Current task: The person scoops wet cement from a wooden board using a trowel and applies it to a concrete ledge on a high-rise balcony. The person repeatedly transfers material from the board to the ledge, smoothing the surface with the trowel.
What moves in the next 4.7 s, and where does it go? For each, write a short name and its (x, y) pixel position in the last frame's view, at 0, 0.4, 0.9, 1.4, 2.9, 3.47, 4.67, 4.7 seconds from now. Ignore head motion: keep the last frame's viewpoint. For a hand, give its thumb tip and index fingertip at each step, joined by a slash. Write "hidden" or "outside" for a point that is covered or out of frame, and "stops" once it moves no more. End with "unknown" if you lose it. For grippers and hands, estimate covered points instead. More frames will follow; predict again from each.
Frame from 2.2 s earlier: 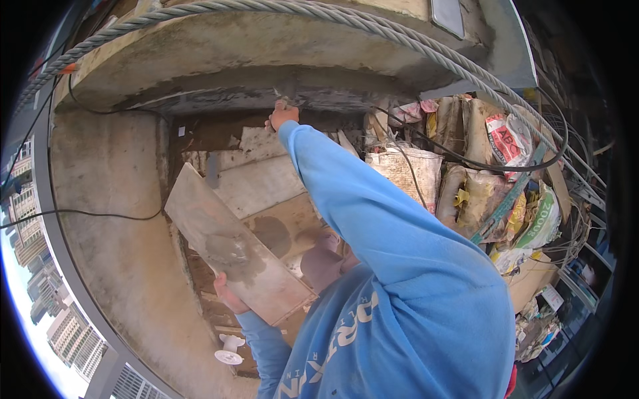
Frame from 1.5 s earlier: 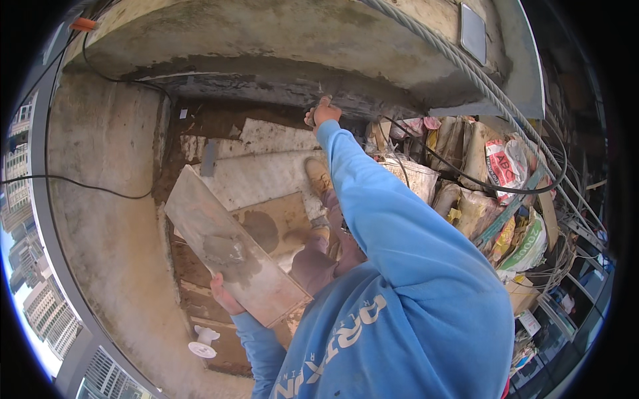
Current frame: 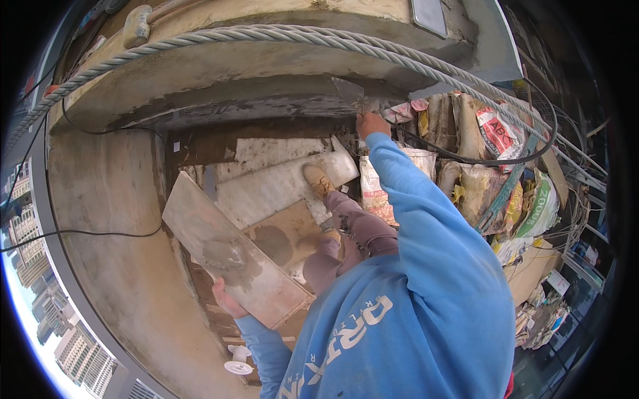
rectangular mortar board: (234, 251) (237, 247) (234, 244) (235, 242) (267, 169) (263, 182) (249, 221) (249, 221)
pointed metal trowel: (354, 97) (401, 106) (403, 116) (405, 109) (322, 137) (387, 99) (405, 113) (403, 112)
left hand: (217, 281)/(221, 258) (216, 272)/(224, 250) (212, 270)/(222, 249) (214, 269)/(222, 246) (246, 193)/(244, 156) (242, 208)/(237, 177) (227, 239)/(229, 222) (227, 239)/(228, 222)
right hand: (358, 116)/(366, 119) (406, 123)/(412, 124) (409, 126)/(414, 129) (406, 121)/(413, 124) (388, 161)/(377, 138) (406, 127)/(411, 113) (411, 126)/(413, 124) (410, 125)/(412, 124)

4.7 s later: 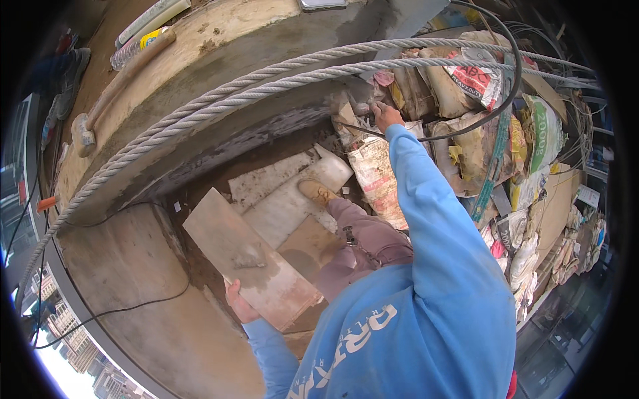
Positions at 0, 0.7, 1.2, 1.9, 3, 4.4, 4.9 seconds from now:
pointed metal trowel: (361, 96) (354, 95) (358, 97) (356, 96) (359, 101) (334, 103) (358, 89)
right hand: (373, 106)/(376, 103) (369, 101)/(376, 103) (373, 101)/(379, 106) (369, 104)/(375, 107) (373, 113)/(381, 112) (331, 106)/(339, 118) (362, 96)/(363, 109)

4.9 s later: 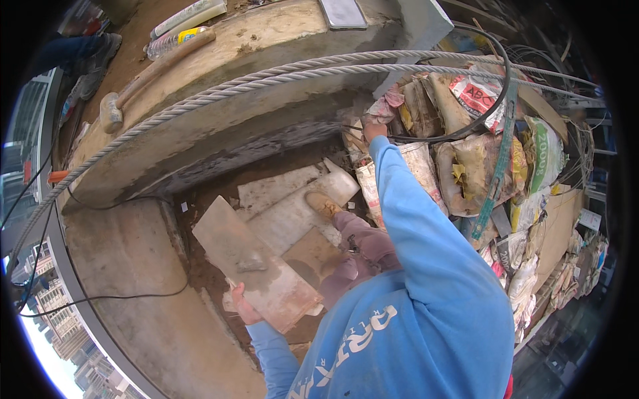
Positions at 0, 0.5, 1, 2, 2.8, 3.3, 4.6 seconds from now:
rectangular mortar board: (255, 265) (251, 275) (255, 288) (234, 291) (222, 346) (212, 346) (245, 396)
pointed metal trowel: (363, 110) (336, 117) (284, 136) (222, 234) (152, 298) (210, 250) (198, 282)
left hand: (238, 284)/(240, 270) (236, 296)/(239, 281) (246, 311)/(242, 294) (226, 315)/(225, 296) (225, 372)/(214, 352) (214, 376)/(200, 351) outside
right hand: (366, 117)/(367, 129) (332, 124)/(339, 134) (285, 146)/(293, 152) (238, 229)/(240, 220) (213, 279)/(186, 270) (253, 241)/(228, 236) (236, 288)/(227, 276)

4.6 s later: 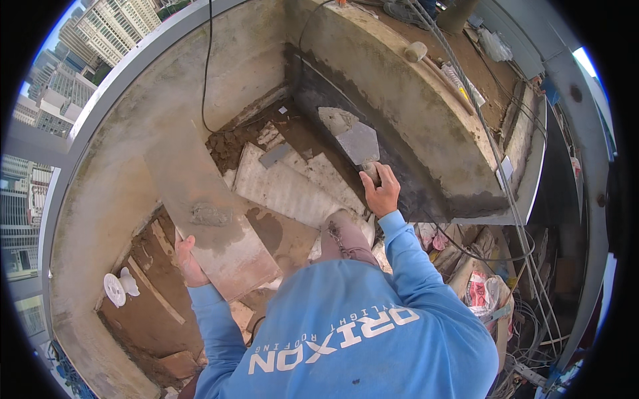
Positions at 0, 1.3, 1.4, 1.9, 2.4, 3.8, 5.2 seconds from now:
rectangular mortar board: (212, 214) (240, 162) (238, 160) (238, 163) (226, 167) (203, 195) (264, 312)
pointed metal trowel: (354, 141) (347, 88) (346, 86) (345, 95) (351, 107) (374, 138) (240, 220)
left hand: (189, 238)/(187, 211) (223, 169)/(223, 168) (222, 167)/(222, 166) (221, 169)/(224, 170) (209, 175)/(216, 173) (186, 205)/(191, 198) (264, 325)/(262, 319)
right hand: (362, 174)/(371, 164) (351, 96)/(354, 104) (349, 94)/(354, 100) (347, 101)/(350, 105) (354, 113)/(359, 115) (373, 142)/(379, 144) (250, 224)/(253, 216)

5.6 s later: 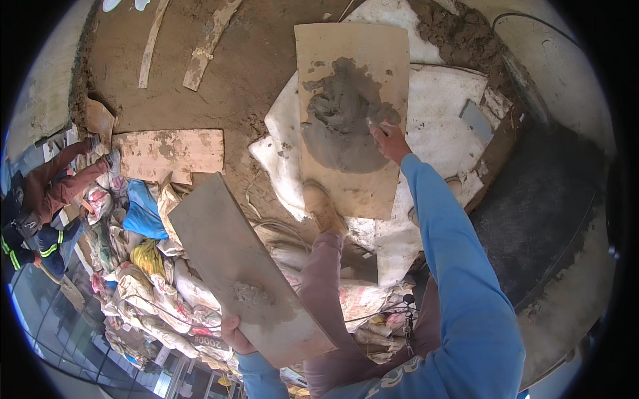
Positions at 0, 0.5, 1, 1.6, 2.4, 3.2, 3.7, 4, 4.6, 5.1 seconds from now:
rectangular mortar board: (245, 276) (256, 301) hidden hidden hidden hidden hidden hidden hidden hidden
pointed metal trowel: (365, 114) outside hidden hidden hidden hidden hidden hidden hidden hidden
left hand: (234, 319)/(234, 281) (242, 340)/(212, 279) unknown
right hand: (371, 130)/(373, 131) outside unknown

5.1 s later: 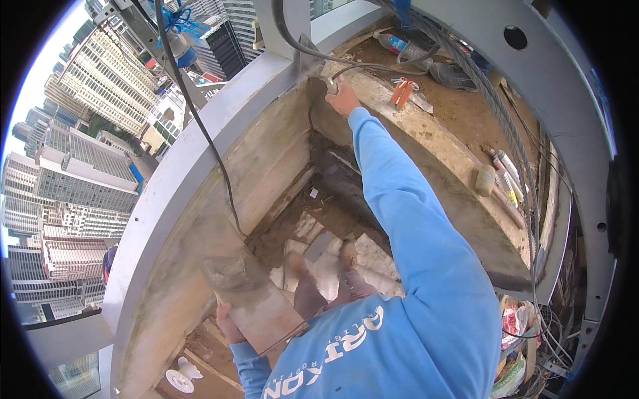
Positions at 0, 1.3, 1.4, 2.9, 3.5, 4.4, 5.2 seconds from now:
rectangular mortar board: (245, 282) (279, 203) (282, 201) hidden (285, 263) (270, 261) (266, 263)
pointed metal trowel: (313, 63) (362, 205) (363, 208) (349, 163) (359, 167) (344, 158) (354, 163)
left hand: (227, 305)/(225, 280) (261, 227)/(259, 192) (262, 225)/(259, 190) unknown
right hand: (330, 96)/(335, 89) (406, 231)/(403, 207) (406, 233)/(403, 209) (348, 176)/(354, 179) (362, 174)/(368, 181) (344, 163)/(353, 163) (359, 173)/(366, 171)

